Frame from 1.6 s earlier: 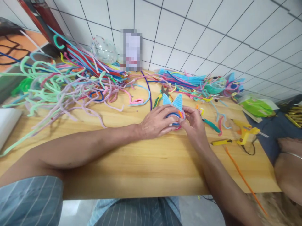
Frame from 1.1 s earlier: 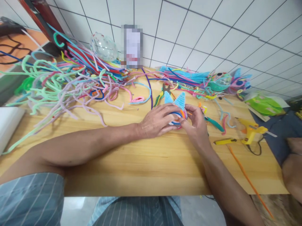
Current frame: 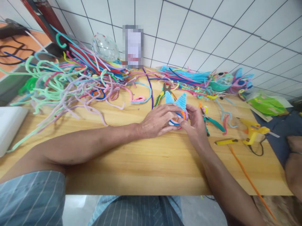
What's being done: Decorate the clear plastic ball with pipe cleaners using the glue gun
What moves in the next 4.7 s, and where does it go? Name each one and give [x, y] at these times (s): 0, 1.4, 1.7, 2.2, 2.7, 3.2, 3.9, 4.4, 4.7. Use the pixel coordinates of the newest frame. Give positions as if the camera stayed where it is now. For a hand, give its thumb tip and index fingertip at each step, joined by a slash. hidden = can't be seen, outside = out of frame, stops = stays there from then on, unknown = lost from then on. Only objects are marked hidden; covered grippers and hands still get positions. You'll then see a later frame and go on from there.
left hand: [177, 129]/[179, 118] [177, 129]/[180, 120] [177, 129]/[180, 120] [177, 130]/[180, 120] [177, 130]/[180, 120] [176, 124]/[179, 120] [177, 124]/[178, 121] [174, 115]/[172, 114] [176, 116]/[173, 115]
right hand: [177, 117]/[183, 106] [179, 123]/[179, 121] stops

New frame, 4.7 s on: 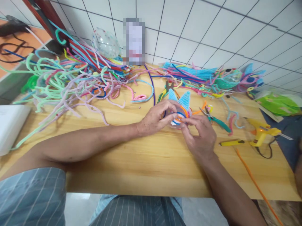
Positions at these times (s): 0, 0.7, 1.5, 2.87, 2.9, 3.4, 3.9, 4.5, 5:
left hand: [179, 116]/[176, 115] [180, 117]/[178, 117] [182, 117]/[176, 109] [182, 118]/[175, 108] [182, 118]/[175, 108] [182, 118]/[173, 107] [182, 119]/[173, 107] [168, 96]/[165, 107] [170, 100]/[165, 103]
right hand: [182, 123]/[181, 120] [183, 120]/[184, 122] [180, 120]/[186, 107] [182, 120]/[187, 106] [182, 120]/[186, 106] [184, 120]/[185, 103] [183, 120]/[185, 104] [187, 118]/[189, 105] [189, 118]/[191, 106]

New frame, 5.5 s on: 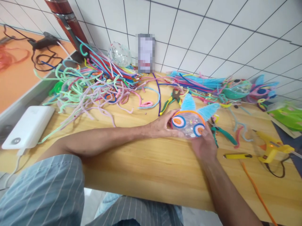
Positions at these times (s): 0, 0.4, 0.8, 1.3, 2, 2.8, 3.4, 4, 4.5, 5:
clear plastic ball with pipe cleaner ears and eyes: [188, 124] [187, 123] [186, 122] [185, 123] [183, 121] [183, 120] [181, 121] stops
left hand: [186, 137]/[187, 113] [185, 135]/[184, 113] [184, 134]/[184, 113] [185, 134]/[183, 116] [184, 132]/[178, 112] [182, 129]/[177, 111] [182, 131]/[177, 111] [183, 136]/[176, 117] [182, 137]/[177, 117] [180, 137]/[174, 119]
right hand: [201, 128]/[197, 119] [199, 126]/[194, 117] [199, 126]/[193, 116] [195, 128]/[193, 119] [205, 127]/[209, 125] [197, 129]/[205, 116] [185, 128]/[193, 113] [188, 129]/[189, 114] [199, 128]/[193, 117] [187, 125]/[188, 113]

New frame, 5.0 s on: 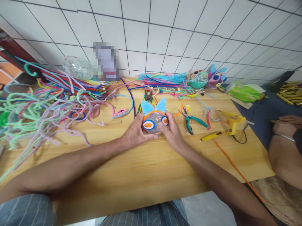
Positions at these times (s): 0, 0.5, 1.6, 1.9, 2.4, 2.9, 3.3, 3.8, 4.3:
clear plastic ball with pipe cleaner ears and eyes: [155, 122] [157, 123] [158, 122] [158, 122] [157, 121] [155, 119] [154, 118] [153, 115] [151, 110]
short yellow pipe cleaner piece: [187, 109] [187, 109] [187, 109] [187, 108] [197, 103] [197, 111] [200, 112] [198, 112] [157, 141]
left hand: [158, 135]/[150, 119] [158, 136]/[152, 117] [158, 135]/[152, 117] [158, 134]/[151, 115] [156, 131]/[149, 112] [152, 126]/[144, 113] [151, 125]/[142, 111] [152, 131]/[148, 119] [159, 145]/[153, 147]
right hand: [159, 122]/[160, 111] [159, 130]/[165, 111] [192, 106]/[191, 107] [185, 109]/[188, 112] [196, 107]/[196, 100] [198, 111]/[198, 108] [197, 112]/[197, 108] [197, 111]/[197, 109] [162, 141]/[154, 140]

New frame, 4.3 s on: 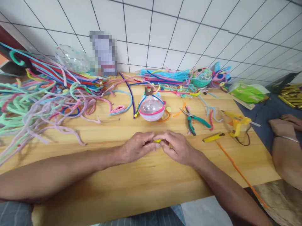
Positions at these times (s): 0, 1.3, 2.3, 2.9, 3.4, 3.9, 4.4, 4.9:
left hand: [160, 146]/[153, 148] [159, 137]/[153, 146] [162, 144]/[161, 144] [160, 140]/[159, 140] [160, 137]/[156, 138] [160, 138]/[157, 141] [157, 136]/[156, 137] [157, 142]/[157, 143]
right hand: [162, 142]/[155, 140] [173, 136]/[174, 141] [168, 130]/[168, 133] [162, 140]/[163, 141] [159, 140]/[162, 139] [162, 139]/[159, 138] [160, 136]/[163, 137] [158, 141]/[161, 140]

